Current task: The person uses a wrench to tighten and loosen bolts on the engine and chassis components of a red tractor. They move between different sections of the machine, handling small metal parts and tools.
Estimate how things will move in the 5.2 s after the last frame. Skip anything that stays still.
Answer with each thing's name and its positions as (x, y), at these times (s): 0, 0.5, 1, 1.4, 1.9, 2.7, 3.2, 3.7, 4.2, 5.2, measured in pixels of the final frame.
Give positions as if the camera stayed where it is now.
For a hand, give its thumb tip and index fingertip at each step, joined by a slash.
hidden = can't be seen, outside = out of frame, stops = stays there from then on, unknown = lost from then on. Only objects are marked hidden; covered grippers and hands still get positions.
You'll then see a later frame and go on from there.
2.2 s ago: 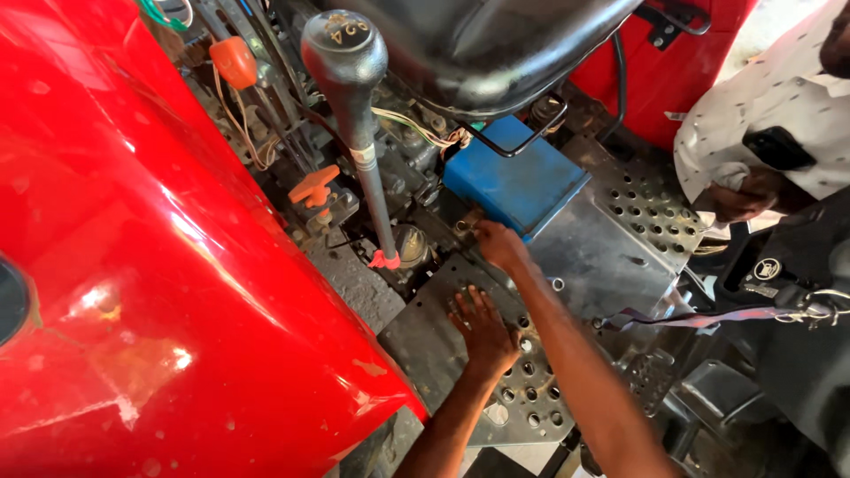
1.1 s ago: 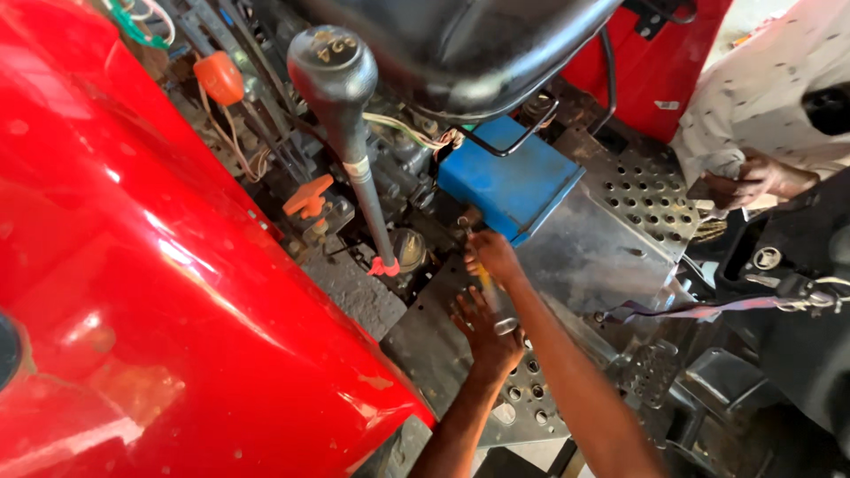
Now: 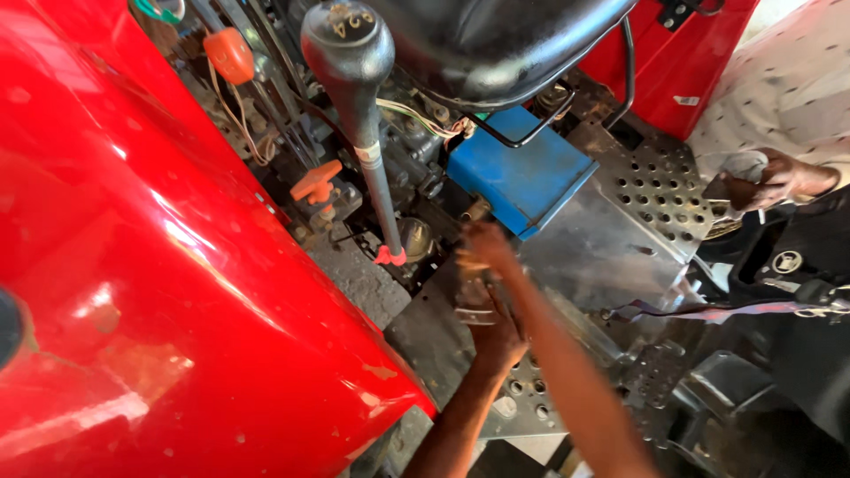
small ring wrench with yellow band: (469, 270) (451, 263) (515, 249) (506, 252) (446, 262) (498, 260) (511, 237) (440, 258) (489, 262) (432, 255)
right hand: (467, 231)/(463, 230) (465, 230)/(456, 232) (486, 228)/(488, 232) (484, 228)/(487, 230) (463, 234)/(454, 233) (482, 226)/(470, 217) (480, 224)/(475, 224) (462, 215)/(453, 223) (473, 215)/(470, 227) (461, 215)/(449, 222)

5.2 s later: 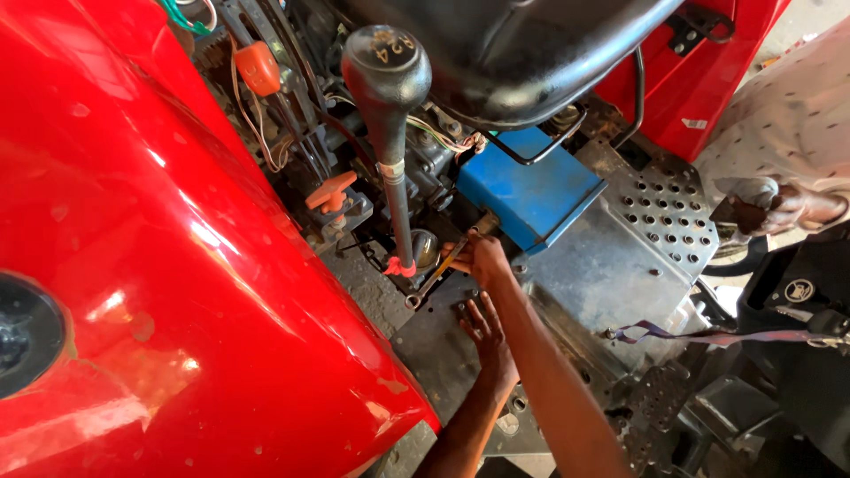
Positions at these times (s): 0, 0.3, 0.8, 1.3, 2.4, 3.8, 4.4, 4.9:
small ring wrench with yellow band: (444, 267) (529, 256) (447, 267) (523, 259) (551, 301) (580, 309) stops
left hand: (529, 343)/(503, 299) (532, 338)/(494, 298) (528, 343)/(505, 303) (530, 339)/(493, 300) (522, 300)/(509, 298) (474, 232)/(472, 235) (474, 234)/(473, 240) (505, 248)/(489, 252)
right hand: (474, 228)/(462, 235) (491, 225)/(498, 227) (474, 230)/(464, 236) (493, 230)/(495, 239) (532, 270)/(539, 283) (555, 286)/(562, 293) stops

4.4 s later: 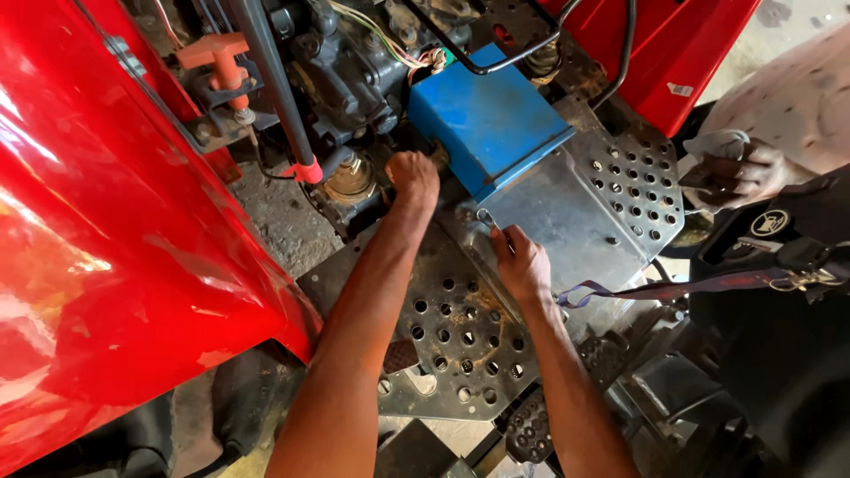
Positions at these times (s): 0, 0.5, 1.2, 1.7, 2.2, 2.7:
small ring wrench with yellow band: (518, 262) (524, 264) outside outside outside outside
left hand: (420, 173)/(419, 179) (447, 183)/(429, 187) outside outside outside outside
right hand: (495, 231)/(502, 242) (499, 229)/(506, 237) outside outside outside outside

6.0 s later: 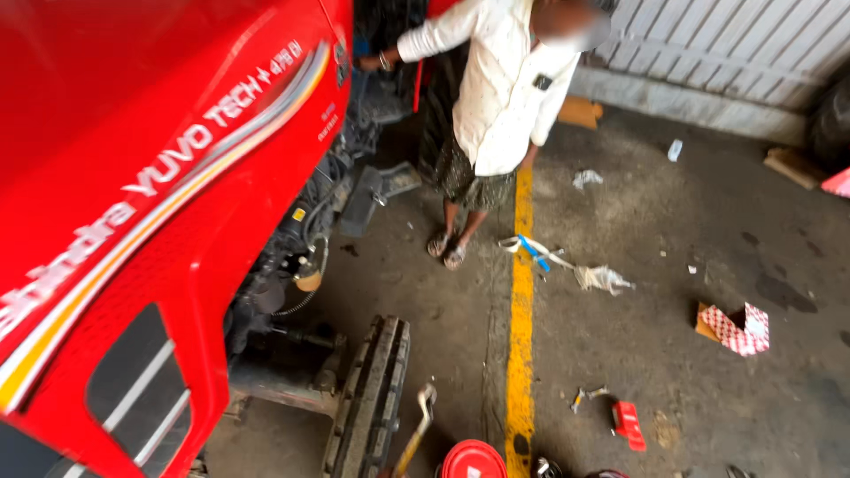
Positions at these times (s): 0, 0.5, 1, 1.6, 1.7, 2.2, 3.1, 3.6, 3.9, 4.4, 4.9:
small ring wrench with yellow band: hidden hidden hidden (455, 120) (447, 102) (397, 75) (367, 73) (369, 75) (366, 78) (382, 79) (385, 78)
large ring wrench, yellow on one side: (405, 458) (402, 328) (426, 152) (351, 82) (343, 77) (319, 101) (322, 90) stops
left hand: (411, 445)/(412, 445) (414, 311)/(416, 318) (433, 126)/(436, 134) (357, 66)/(349, 58) (351, 63)/(343, 57) (325, 77)/(323, 82) (329, 69)/(320, 64) (374, 54)/(370, 57) (382, 69)/(376, 76) (379, 73)/(373, 79) (369, 48)/(356, 33)

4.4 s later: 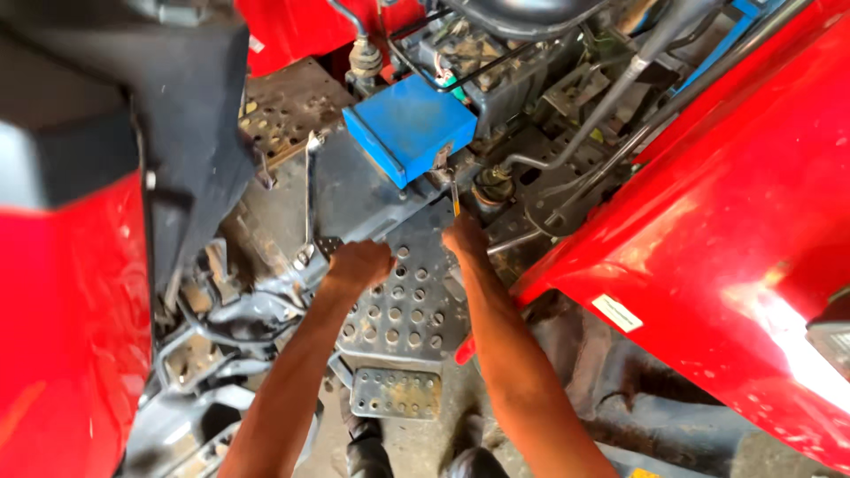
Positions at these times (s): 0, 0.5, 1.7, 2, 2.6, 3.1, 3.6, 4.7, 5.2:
small ring wrench with yellow band: (457, 215) (466, 213) (428, 221) (417, 203) (466, 216) (477, 217) (476, 219) (416, 210) (467, 219)
left hand: (396, 263)/(379, 264) (442, 161)/(433, 115) (447, 145)/(439, 105) (448, 145)/(439, 105) (446, 144)/(438, 105) (447, 143)/(439, 105) stops
right hand: (453, 226)/(461, 220) (461, 198)/(455, 205) (444, 191)/(439, 193) (442, 184)/(436, 185) (457, 190)/(453, 197) (462, 185)/(458, 195) (457, 187)/(455, 196) (441, 188)/(435, 192) (460, 191)/(459, 200)

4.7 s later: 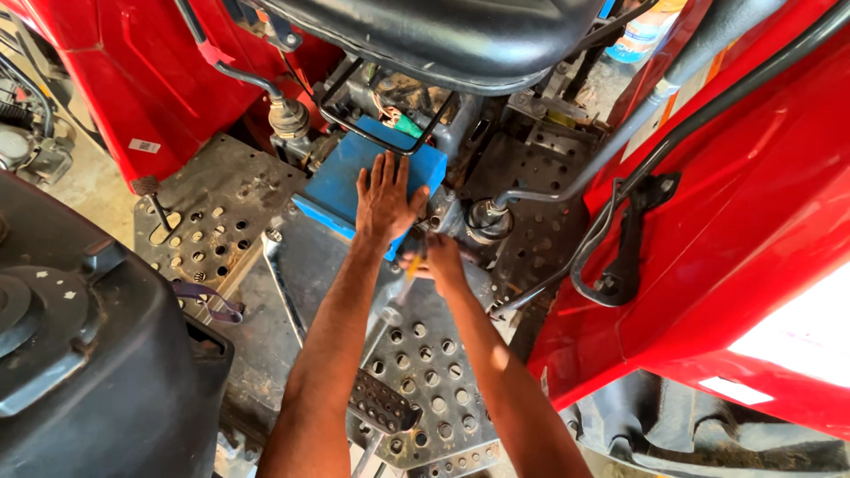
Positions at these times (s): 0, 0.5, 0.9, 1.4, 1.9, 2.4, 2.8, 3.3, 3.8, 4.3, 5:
small ring wrench with yellow band: (412, 268) (473, 262) (403, 263) (471, 293) (452, 298) stops
left hand: (426, 190)/(401, 155) (425, 188)/(402, 154) (424, 188)/(401, 154) (435, 218)/(437, 206) stops
right hand: (430, 236)/(424, 241) (454, 236)/(456, 243) (424, 236)/(417, 239) (465, 262)/(461, 269) (448, 285)/(446, 289) (448, 276)/(447, 279) (448, 276)/(447, 278) (450, 275)/(449, 277) (450, 275)/(449, 277) (450, 275)/(449, 277) (447, 277)/(458, 271)

